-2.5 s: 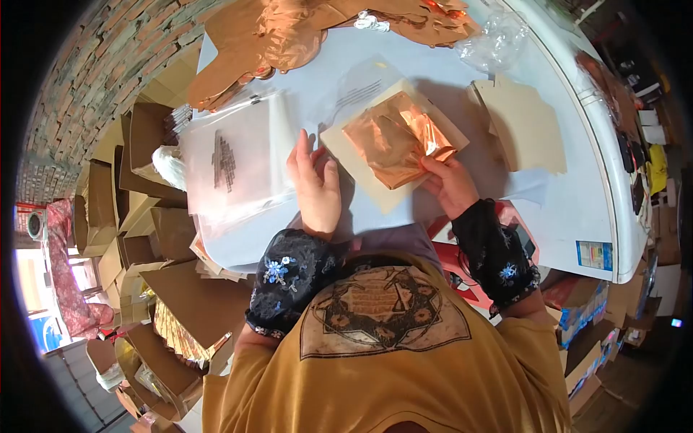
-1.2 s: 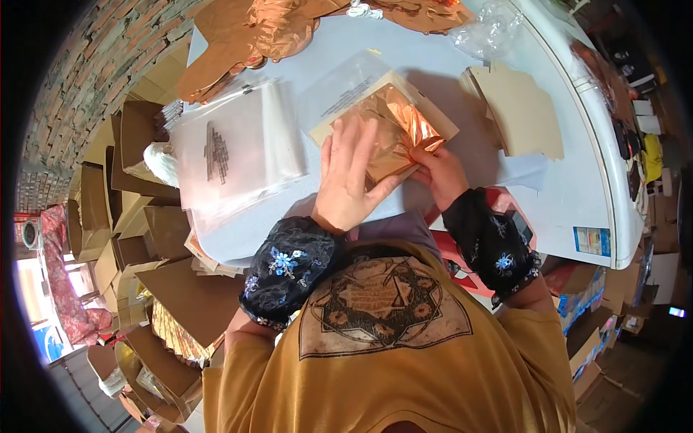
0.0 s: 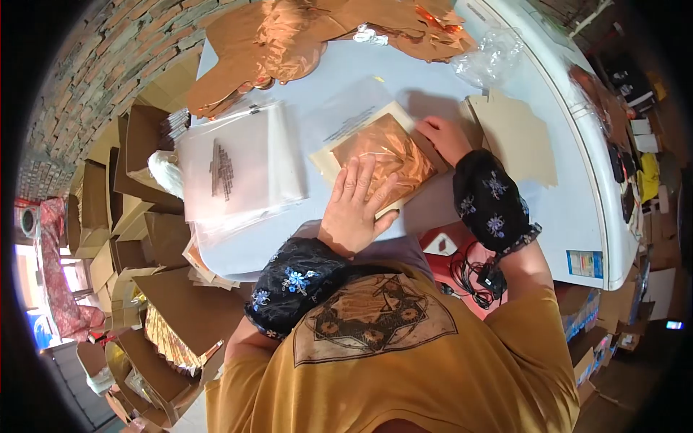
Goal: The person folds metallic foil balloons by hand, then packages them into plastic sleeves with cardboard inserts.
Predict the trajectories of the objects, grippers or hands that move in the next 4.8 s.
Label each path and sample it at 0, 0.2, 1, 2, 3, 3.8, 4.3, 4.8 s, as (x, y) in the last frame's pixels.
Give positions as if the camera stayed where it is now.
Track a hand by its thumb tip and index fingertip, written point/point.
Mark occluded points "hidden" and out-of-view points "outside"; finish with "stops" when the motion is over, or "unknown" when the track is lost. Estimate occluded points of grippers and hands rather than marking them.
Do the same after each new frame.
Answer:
folded copper foil balloon: (386, 158) (388, 162) (384, 159) (377, 229) (379, 234) (381, 210) (375, 196) (373, 199)
tan cardboard insert: (380, 158) (383, 161) (378, 163) (373, 227) (374, 236) (377, 208) (371, 193) (372, 194)
clear plastic sleeve with printed warning: (366, 139) (371, 141) (374, 145) (370, 208) (370, 217) (376, 202) (371, 191) (372, 194)
left hand: (393, 213)/(394, 173) (392, 216)/(397, 176) (375, 211)/(350, 155) (348, 286)/(336, 233) (325, 245)/(330, 254) (332, 258)/(327, 238) (341, 247)/(316, 211) (337, 251)/(316, 220)
right hand: (418, 123)/(420, 129) (423, 130)/(426, 136) (429, 199)/(431, 154) (433, 217)/(426, 212) (433, 233)/(425, 234) (434, 242)/(429, 242) (424, 236)/(431, 207) (424, 237)/(432, 210)

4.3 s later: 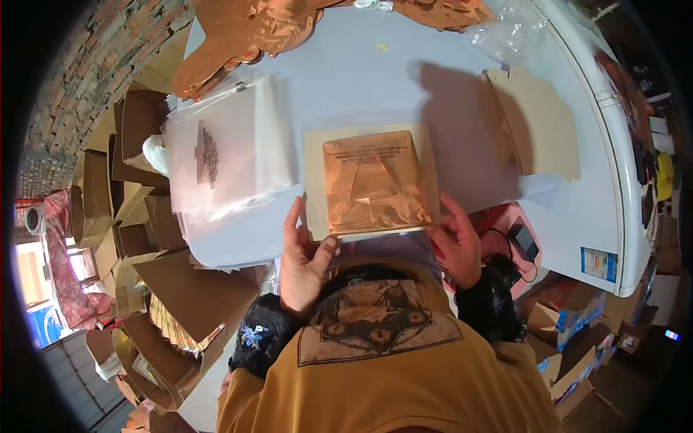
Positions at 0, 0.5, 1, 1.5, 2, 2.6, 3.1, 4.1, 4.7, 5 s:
folded copper foil balloon: (375, 182) (373, 186) (374, 187) (374, 186) (376, 179) (371, 169) (376, 155) (378, 147) stops
tan cardboard insert: (370, 179) (372, 180) (372, 180) (372, 177) (373, 171) (367, 162) (373, 149) (376, 144) stops
clear plastic sleeve with printed warning: (370, 176) (372, 180) (372, 180) (372, 177) (373, 172) (367, 163) (373, 150) (376, 144) stops
left hand: (334, 242)/(307, 200) (330, 245)/(306, 211) (334, 246)/(313, 212) (335, 243)/(313, 210) (329, 232)/(316, 223) (356, 219)/(348, 181) (382, 207)/(371, 166) (402, 189)/(412, 155) (407, 180)/(421, 147) (409, 180)/(418, 144)
right hand: (431, 230)/(441, 195) (430, 230)/(442, 199) (431, 224)/(443, 195) (431, 221)/(441, 196) (431, 215)/(441, 193) (434, 197)/(443, 178) (435, 194)/(444, 176) (428, 200)/(440, 178) (417, 199)/(436, 163) (417, 198)/(428, 156)

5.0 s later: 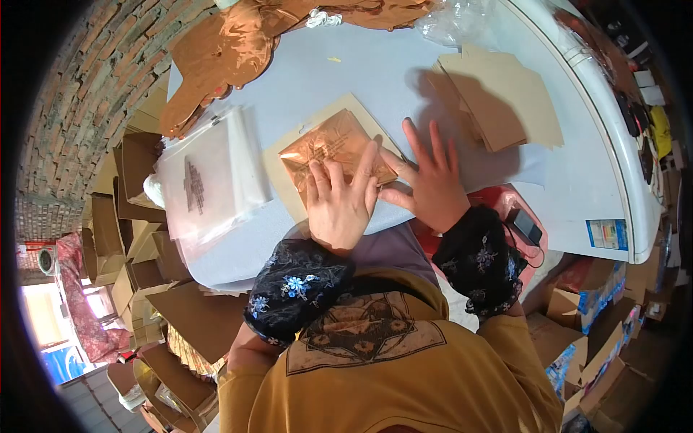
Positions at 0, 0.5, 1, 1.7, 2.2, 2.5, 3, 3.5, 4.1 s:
clear plastic sleeve with printed warning: (334, 149) (333, 151) (333, 152) (333, 152) (333, 152) (333, 153) (327, 152) (328, 161) (326, 161)
left hand: (372, 179)/(369, 142) (369, 179)/(360, 147) (372, 177)/(363, 147) (375, 180)/(367, 149) (384, 184)/(365, 150) (384, 183)/(366, 150) (377, 184)/(366, 150) (335, 250)/(334, 211) (331, 235)/(328, 210)
right hand: (383, 196)/(387, 152) (385, 202)/(383, 158) (380, 195)/(380, 150) (377, 199)/(376, 145) (382, 197)/(380, 149) (411, 196)/(406, 168) (399, 183)/(387, 170) stops

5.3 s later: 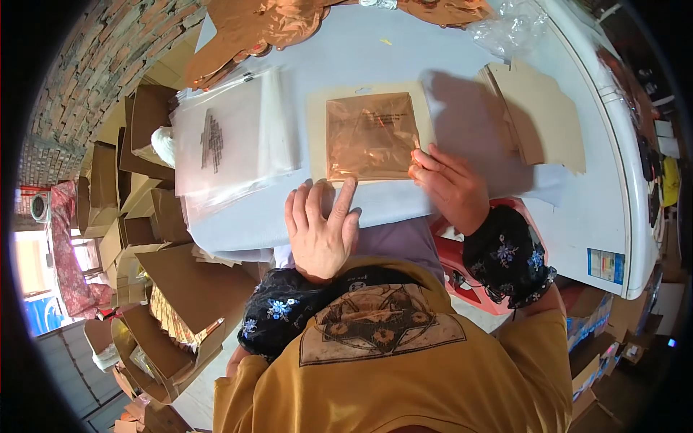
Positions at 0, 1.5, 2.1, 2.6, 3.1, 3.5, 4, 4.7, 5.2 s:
left hand: (355, 214)/(350, 182) (402, 181)/(407, 157) (393, 180)/(400, 159) (399, 177)/(407, 160) (402, 180)/(409, 160) (401, 179)/(408, 158) (403, 172)/(406, 161) (404, 180)/(405, 168) (378, 193)/(403, 165)
right hand: (423, 181)/(420, 173) (428, 179)/(423, 165) (509, 30)/(508, 29) (507, 31)/(512, 31) (495, 31)/(497, 33) (523, 11)/(524, 17) (453, 209)/(459, 195) (439, 172)/(444, 170) (416, 205)/(414, 194)

